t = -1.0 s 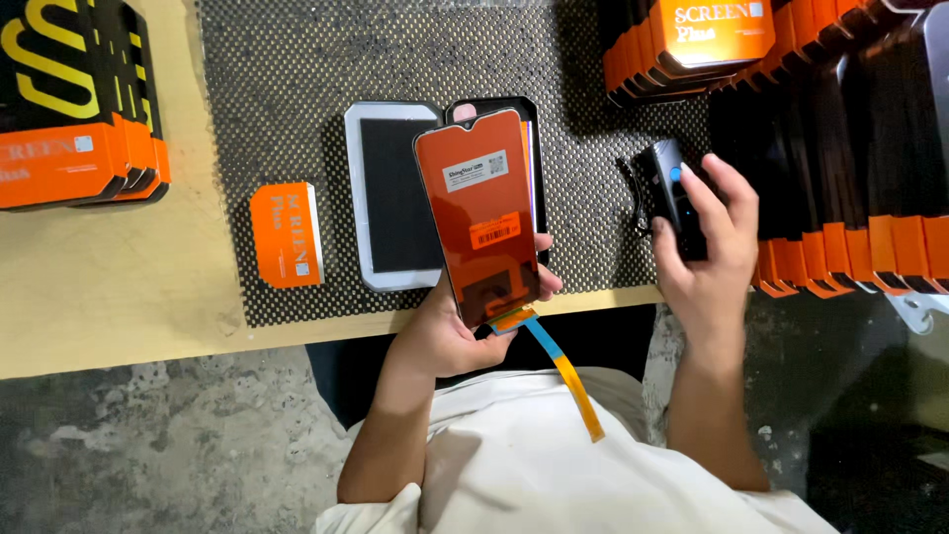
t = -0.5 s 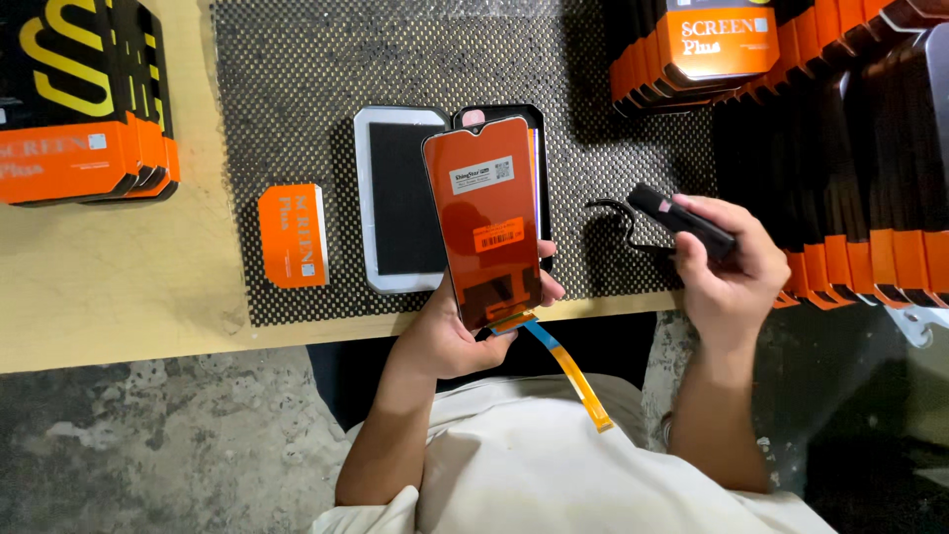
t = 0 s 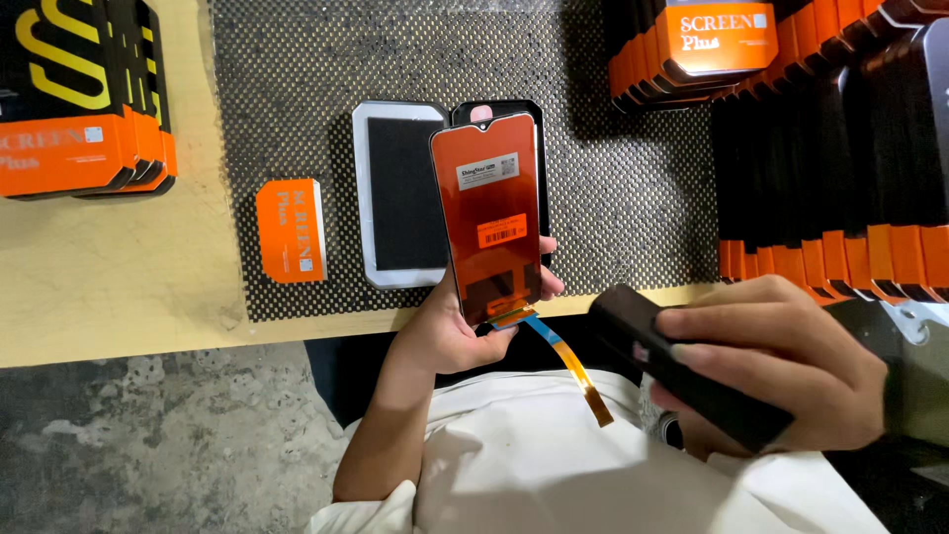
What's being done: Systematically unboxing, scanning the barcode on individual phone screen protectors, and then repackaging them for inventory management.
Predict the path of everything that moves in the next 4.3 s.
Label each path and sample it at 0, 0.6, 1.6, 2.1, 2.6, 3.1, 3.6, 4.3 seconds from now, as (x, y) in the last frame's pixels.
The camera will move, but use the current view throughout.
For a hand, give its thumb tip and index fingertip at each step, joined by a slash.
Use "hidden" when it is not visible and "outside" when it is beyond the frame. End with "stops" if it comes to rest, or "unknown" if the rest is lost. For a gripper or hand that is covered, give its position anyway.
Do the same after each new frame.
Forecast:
phone screen with flex cable: (489, 221) (489, 221) (477, 209) (566, 183) (502, 185) (501, 187) hidden hidden
black handheld barcode scanner: (690, 369) (649, 340) (671, 198) stops
black hinged tin case with yellow logo: (436, 194) (436, 194) (436, 194) (436, 194) (436, 194) (469, 188) (513, 182) (514, 212)
left hand: (520, 325)/(540, 251) (521, 327)/(542, 250) (501, 281)/(475, 205) (572, 298)/(526, 204) (447, 276)/(384, 224) (432, 267)/(380, 218) (552, 289)/(541, 221) (546, 306)/(537, 251)
right hand: (658, 392)/(696, 345) (629, 351)/(649, 324) (626, 248)/(653, 201) (563, 220)/(558, 190) (525, 197)/(545, 121) (519, 205)/(521, 153) (555, 233)/(549, 179) (569, 216)/(601, 142)

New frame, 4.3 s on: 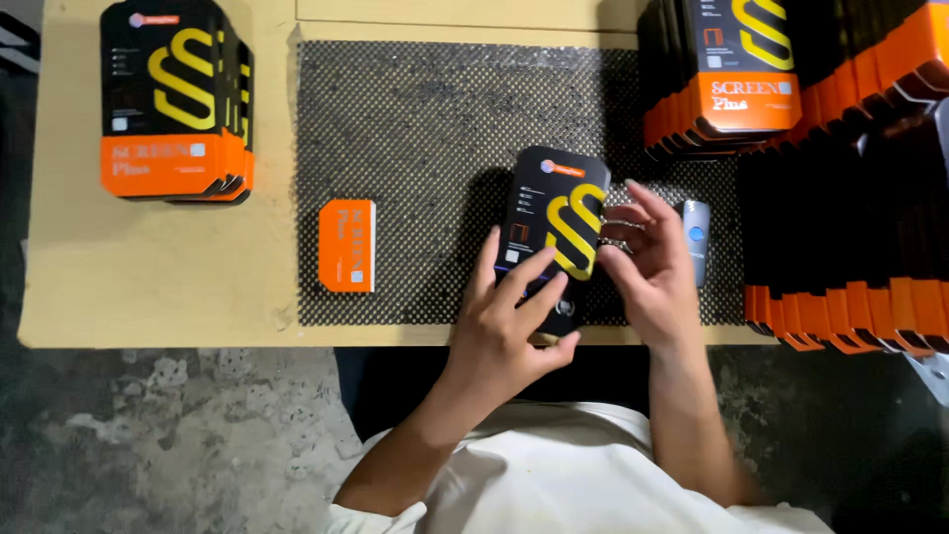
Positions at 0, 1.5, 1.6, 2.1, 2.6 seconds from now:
black hinged tin case with yellow logo: (550, 240) (644, 244) (622, 250) (600, 230) (673, 205)
orange Screen Plus cardboard sleeve: (347, 245) (536, 294) (538, 294) (534, 288) (649, 304)
left hand: (571, 333)/(566, 279) (572, 334)/(529, 222) (573, 330)/(529, 223) (586, 310)/(514, 221) (625, 348)/(593, 285)
right hand: (597, 250)/(630, 185) (676, 262)/(753, 213) (662, 265)/(739, 215) (633, 297)/(684, 240) (617, 295)/(716, 151)

